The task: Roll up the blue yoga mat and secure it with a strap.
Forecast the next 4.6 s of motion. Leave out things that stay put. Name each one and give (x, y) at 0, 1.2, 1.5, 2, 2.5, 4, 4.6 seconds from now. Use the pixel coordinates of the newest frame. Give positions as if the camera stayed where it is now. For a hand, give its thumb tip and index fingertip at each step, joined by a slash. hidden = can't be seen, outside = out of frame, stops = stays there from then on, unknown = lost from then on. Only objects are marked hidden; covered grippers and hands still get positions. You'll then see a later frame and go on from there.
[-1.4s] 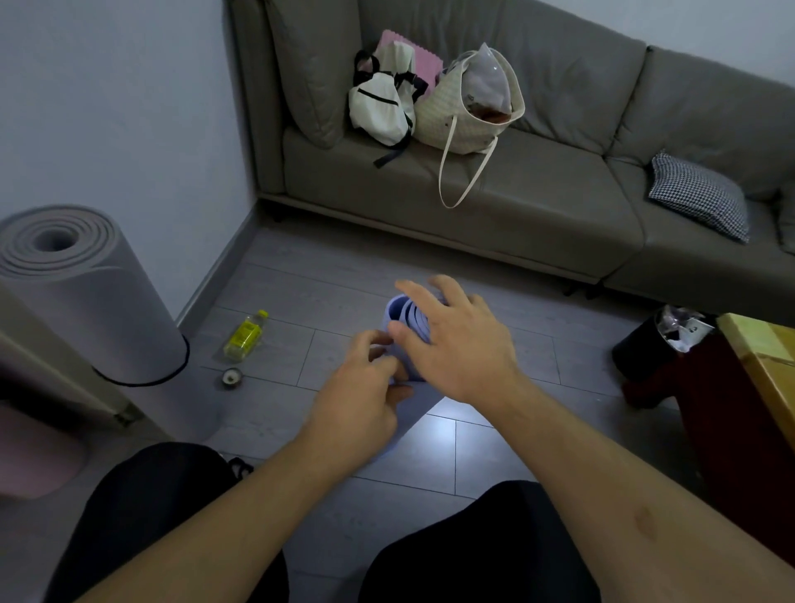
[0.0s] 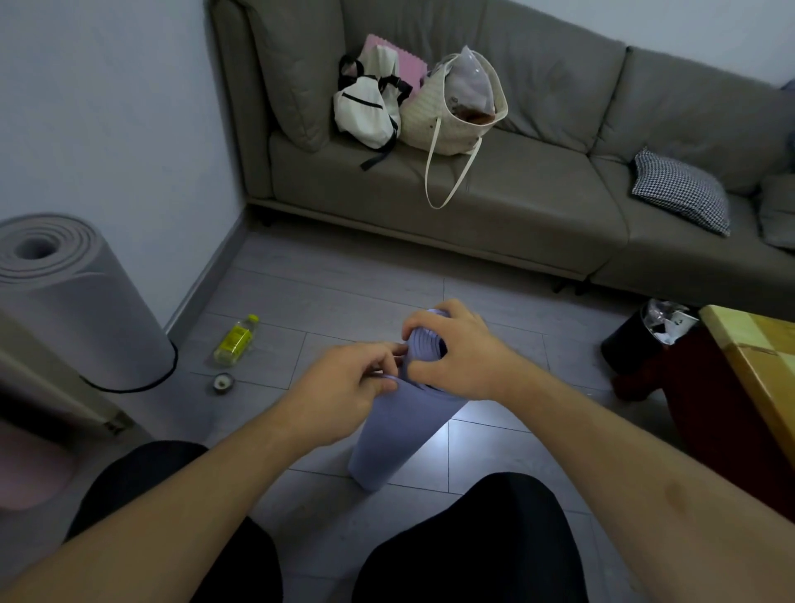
rolled blue yoga mat: (405, 410) (405, 394) (414, 403) (419, 421) (418, 436) (355, 420) (357, 410)
black elastic strap: hidden hidden hidden hidden hidden (238, 448) (269, 416)
left hand: (388, 383)/(390, 390) (403, 329)/(395, 320) (417, 349)/(414, 341) (430, 364)/(408, 364) (426, 382)/(419, 359) (232, 455)/(248, 448) (276, 428)/(279, 428)
right hand: (407, 368)/(405, 337) (405, 353)/(408, 306) (424, 327)/(419, 328) (430, 328)/(417, 349) (425, 352)/(413, 354) (293, 464)/(289, 410) (298, 444)/(297, 393)

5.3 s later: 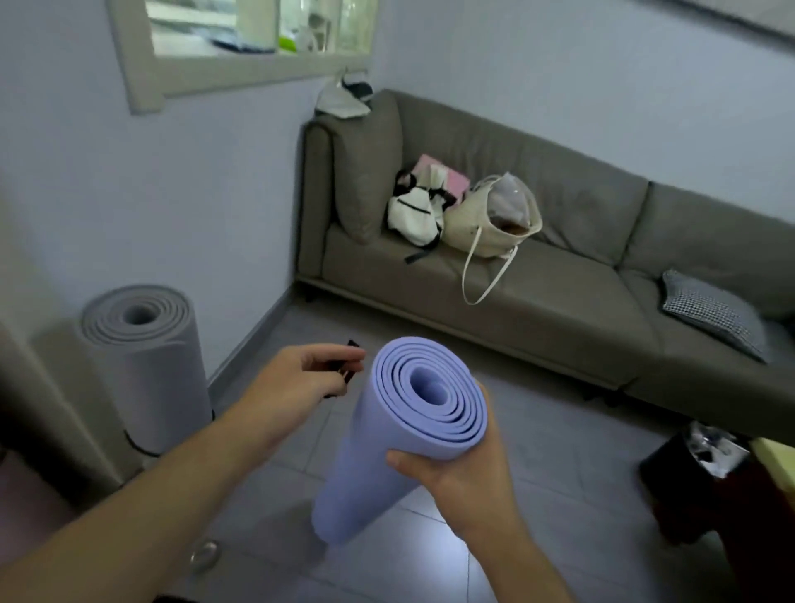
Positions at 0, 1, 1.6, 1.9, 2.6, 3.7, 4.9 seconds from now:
rolled blue yoga mat: (388, 441) (479, 486) (519, 540) (516, 522) (528, 539) (461, 482) (474, 474)
black elastic strap: (348, 357) (433, 388) (490, 408) (530, 391) (573, 424) (492, 428) (501, 418)
left hand: (339, 390)/(367, 357) (531, 440)/(476, 383) (570, 483)/(541, 435) (559, 482)/(533, 419) (578, 512)/(561, 454) (505, 413)/(506, 403) (457, 423)/(447, 428)
right hand: (390, 475)/(436, 382) (496, 442)/(467, 431) (507, 408)/(500, 408) (555, 387)/(548, 395) (567, 436)/(555, 386) (448, 453)/(500, 367) (483, 468)/(497, 396)

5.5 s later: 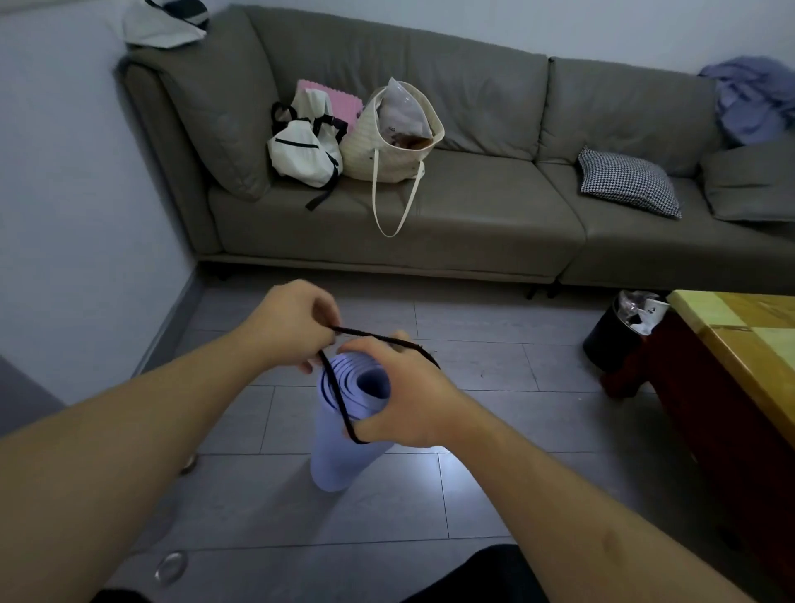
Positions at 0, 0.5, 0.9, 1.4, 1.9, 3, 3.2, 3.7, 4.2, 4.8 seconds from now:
rolled blue yoga mat: (344, 425) (347, 433) (341, 423) (323, 416) (308, 419) (322, 414) (327, 414) (327, 409) (338, 408) (339, 413)
black elastic strap: (360, 336) (339, 422) (332, 432) (311, 400) (309, 407) (317, 381) (328, 383) (332, 395) (341, 397) (340, 424)
left hand: (324, 336)/(336, 335) (328, 415)/(334, 406) (317, 411)/(317, 413) (286, 368)/(291, 354) (265, 380)/(264, 371) (304, 370)/(290, 358) (313, 372)/(298, 360) (306, 344)/(286, 346) (325, 338)/(307, 346) (326, 368)/(318, 376)
right hand: (351, 428)/(343, 342) (365, 445)/(348, 364) (346, 430)/(343, 345) (302, 401)/(314, 321) (315, 357)/(300, 328) (302, 346)/(324, 316) (324, 339)/(358, 324) (371, 330)/(355, 337) (408, 369)/(397, 363) (380, 345)/(363, 333)

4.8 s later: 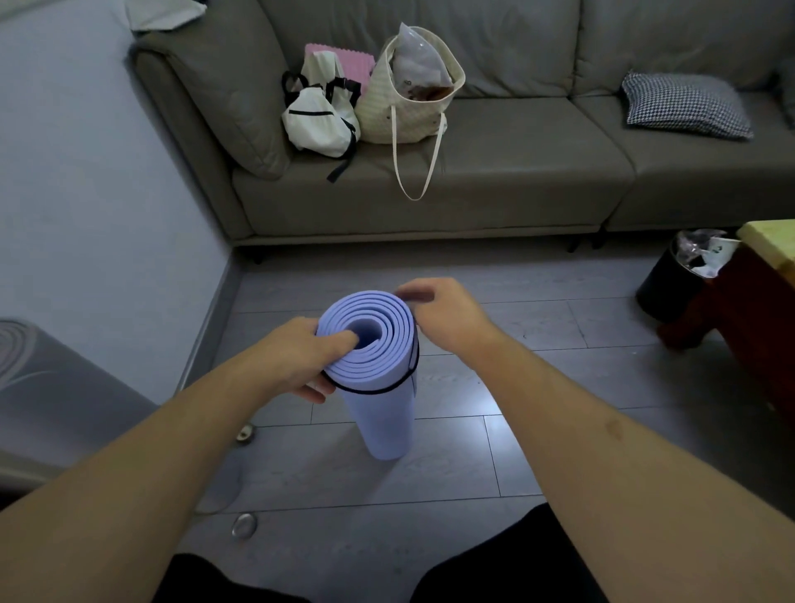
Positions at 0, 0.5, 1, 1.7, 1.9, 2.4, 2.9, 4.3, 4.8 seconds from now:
rolled blue yoga mat: (376, 379) (377, 375) (399, 404) (416, 398) (412, 394) (401, 395) (386, 408) (401, 424) (406, 418)
black elastic strap: (379, 390) (379, 378) (386, 408) (385, 401) (382, 408) (383, 403) (368, 416) (383, 429) (386, 438)
left hand: (359, 335)/(352, 344) (360, 302)/(327, 314) (404, 382)/(367, 301) (417, 377)/(407, 288) (416, 376)/(408, 287) (427, 331)/(400, 291) (423, 332)/(392, 302) (440, 377)/(360, 315) (421, 377)/(378, 309)
right hand: (413, 308)/(394, 298) (418, 338)/(417, 349) (420, 356)/(414, 378) (434, 387)/(437, 398) (431, 397)/(432, 406) (420, 367)/(428, 371) (370, 400)/(421, 378) (438, 388)/(431, 402) (431, 431)/(433, 444)

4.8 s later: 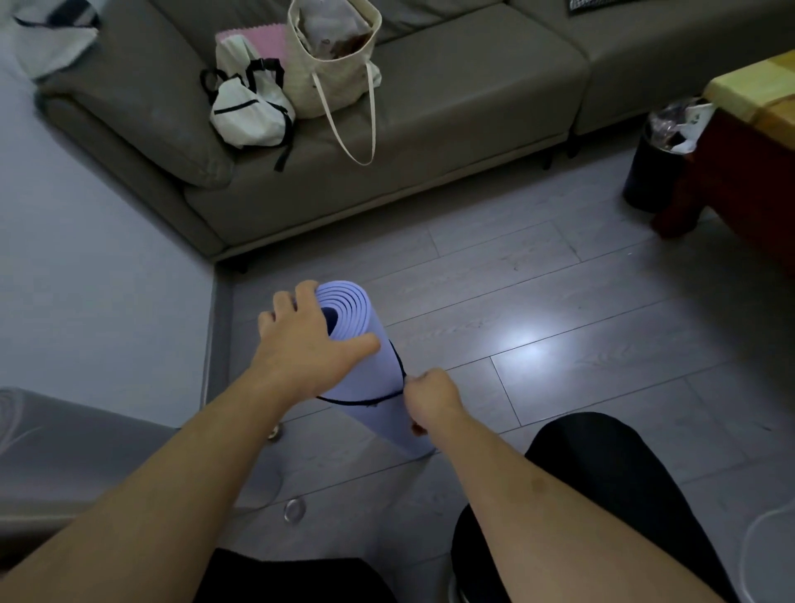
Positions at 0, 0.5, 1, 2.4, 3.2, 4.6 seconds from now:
rolled blue yoga mat: (370, 379) (358, 377) (365, 383) (356, 402) (358, 431) (316, 426)
black elastic strap: (370, 402) (355, 394) (367, 402) (367, 419) (387, 447) (333, 448)
left hand: (372, 338)/(319, 285) (340, 265)/(324, 278) (330, 344)/(345, 357) (362, 346)/(341, 307) (356, 402)/(360, 354) (327, 396)/(316, 343)
right hand: (414, 384)/(416, 396) (346, 295)/(343, 266) (380, 305)/(365, 274) (385, 346)/(390, 363) (392, 364)/(397, 381) (350, 379)/(350, 394)

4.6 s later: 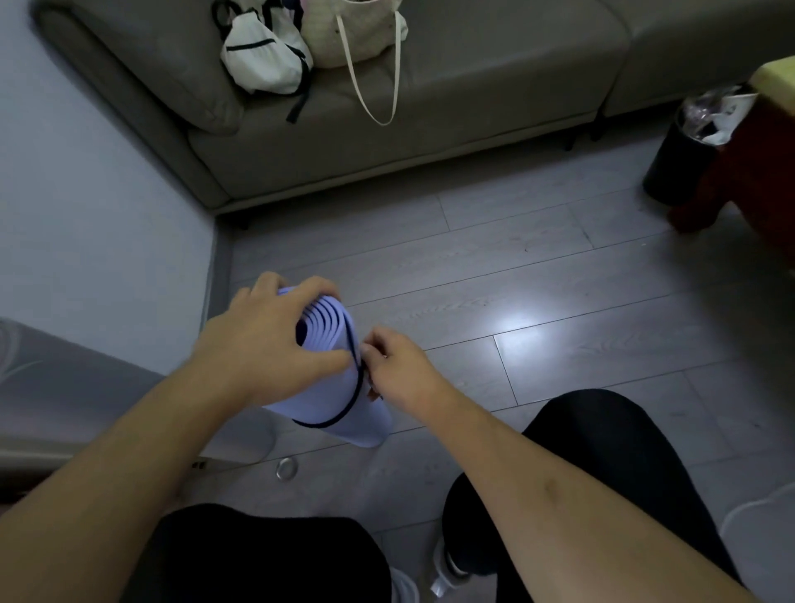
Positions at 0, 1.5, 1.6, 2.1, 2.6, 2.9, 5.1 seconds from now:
rolled blue yoga mat: (335, 385) (377, 391) (374, 383) (366, 398) (355, 413) (376, 395) (375, 392)
black elastic strap: (344, 410) (392, 424) (394, 425) (384, 427) (381, 440) (409, 422) (409, 422)
left hand: (349, 356)/(340, 300) (326, 404)/(388, 323) (365, 404)/(376, 302) (335, 409)/(375, 318) (366, 373)/(335, 318) (370, 381)/(359, 314) (347, 404)/(386, 304)
right hand: (364, 343)/(364, 358) (396, 356)/(398, 367) (392, 358)/(394, 371) (382, 354)/(384, 363) (388, 373)/(386, 390) (430, 390)/(430, 399) (444, 378)/(440, 378)

